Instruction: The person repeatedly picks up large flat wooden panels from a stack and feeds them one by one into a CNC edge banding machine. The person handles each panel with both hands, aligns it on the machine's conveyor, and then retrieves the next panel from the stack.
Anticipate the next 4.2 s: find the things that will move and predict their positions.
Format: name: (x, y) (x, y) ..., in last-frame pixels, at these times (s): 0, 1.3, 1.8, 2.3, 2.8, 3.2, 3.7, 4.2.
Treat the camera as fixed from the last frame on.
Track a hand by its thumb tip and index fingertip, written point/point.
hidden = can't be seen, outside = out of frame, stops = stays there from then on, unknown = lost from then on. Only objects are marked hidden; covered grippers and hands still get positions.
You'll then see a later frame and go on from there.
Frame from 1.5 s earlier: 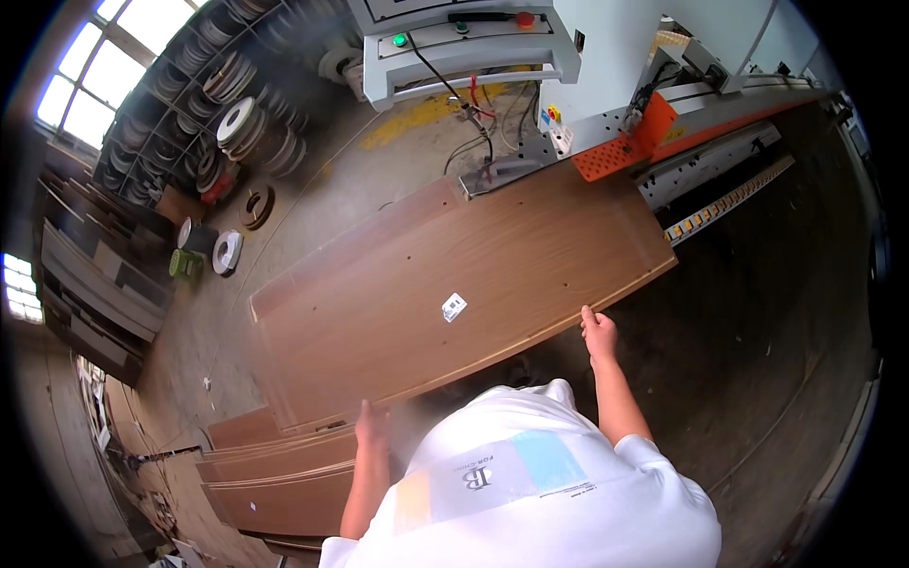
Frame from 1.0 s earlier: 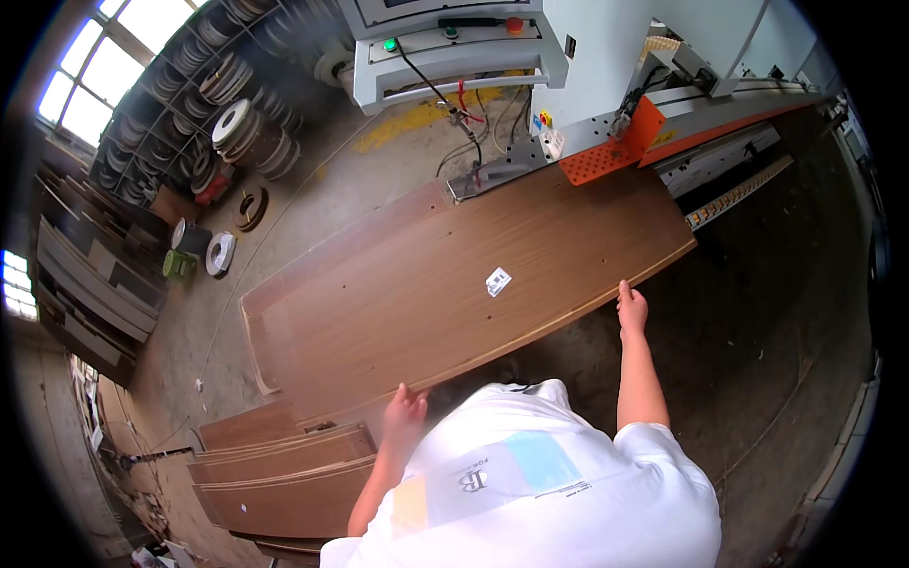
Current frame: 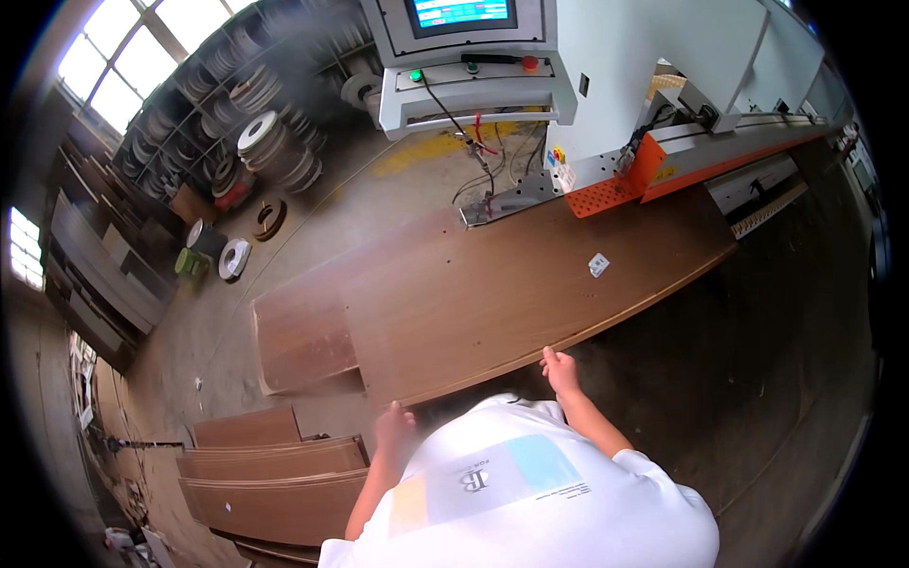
long brown wooden panel: (257, 507) (257, 507) (257, 507) (281, 535) (283, 525) (279, 524) (279, 517) (254, 530)
left hand: (395, 402)/(404, 410) (397, 491)/(404, 490) (414, 523)/(424, 519) (420, 521)/(427, 519) (410, 505)/(420, 500) (410, 503)/(415, 505) (398, 515)/(402, 521) (373, 530)/(381, 525)
right hand: (546, 348)/(543, 366) (494, 395)/(506, 400) (447, 424)/(460, 429) (452, 431)/(464, 428) (440, 438)/(452, 436) (441, 444)/(452, 443) (357, 437)/(374, 440) (341, 449)/(352, 453)

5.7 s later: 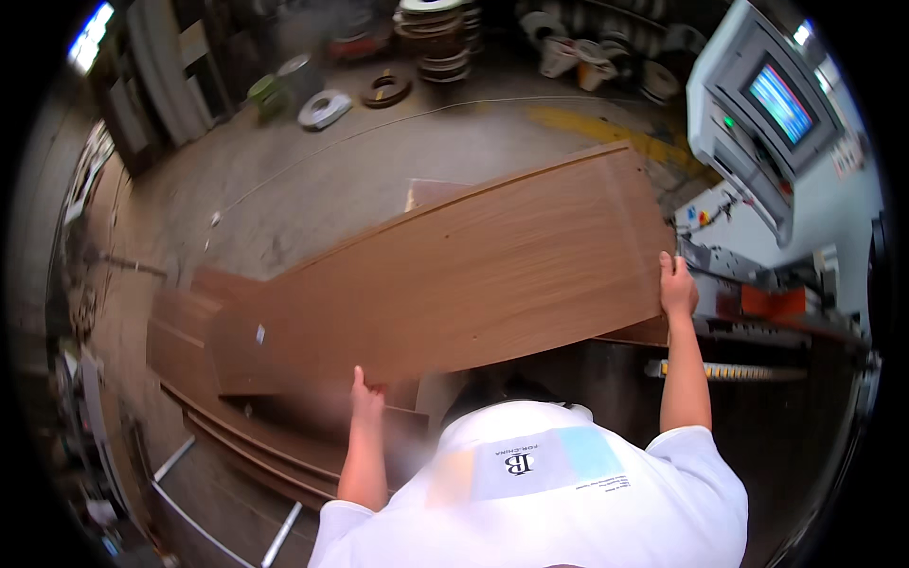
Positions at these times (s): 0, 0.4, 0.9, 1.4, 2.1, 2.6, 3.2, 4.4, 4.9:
long brown wooden panel: (433, 284) (455, 306) (553, 331) (601, 324) (612, 324) (652, 332) (670, 348) (632, 339) (667, 350)
left hand: (356, 365)/(366, 364) (327, 358)/(336, 358) (408, 357)/(415, 359) (477, 364)/(484, 368) (457, 364)/(467, 369) (506, 371)/(513, 374) (588, 398)/(584, 404) (440, 364)/(453, 372) (501, 372)/(505, 383)
right hand: (666, 256)/(674, 266) (646, 342)/(649, 356) (700, 387)/(698, 396) (672, 393)/(658, 406) (678, 390)/(667, 406) (707, 388)/(696, 402) (723, 387)/(710, 399) (589, 381)/(582, 397) (634, 380)/(625, 395)

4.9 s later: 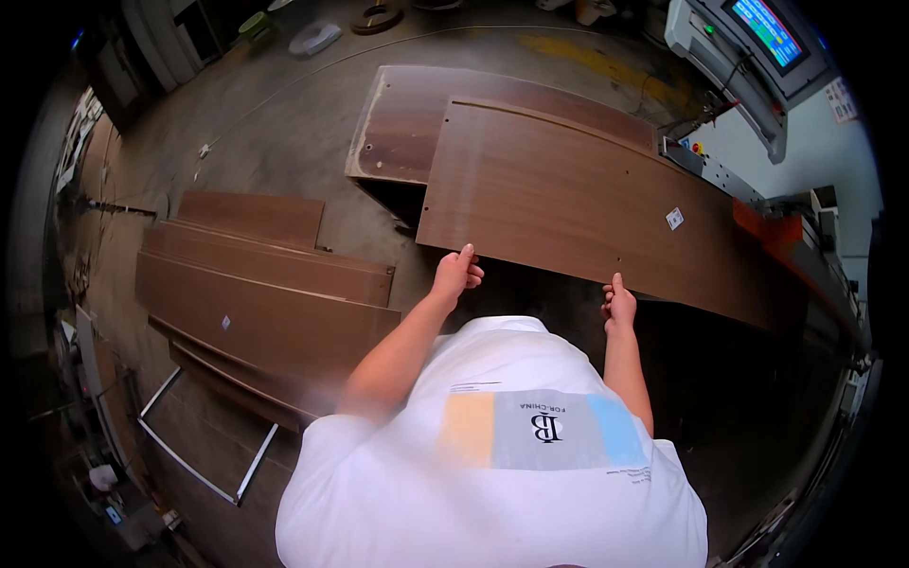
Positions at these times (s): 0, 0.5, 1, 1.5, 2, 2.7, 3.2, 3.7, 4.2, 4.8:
long brown wooden panel: (650, 227) (687, 237) (709, 242) (670, 247) (670, 247) (670, 247) (670, 247) hidden hidden hidden
long brown wooden panel: (237, 324) (237, 324) (237, 324) (237, 324) (237, 324) (237, 324) (237, 324) (275, 331) (280, 337) (253, 336)
left hand: (471, 247)/(476, 262) (469, 311)/(468, 314) (454, 330)/(450, 330) (492, 371)/(483, 357) (493, 364)/(486, 357) (501, 362)/(493, 356) (497, 360)/(490, 357) (377, 399)/(393, 392) (392, 398)/(406, 389) (379, 408)/(389, 390)
right hand: (618, 273)/(608, 290) (622, 277)/(613, 294) (607, 275)/(595, 289) (530, 366)/(545, 357) (585, 216)/(596, 211) (580, 208)/(590, 201) (542, 341)/(554, 333) (549, 354)/(560, 347) (514, 314)/(521, 316) (437, 323)/(444, 320)

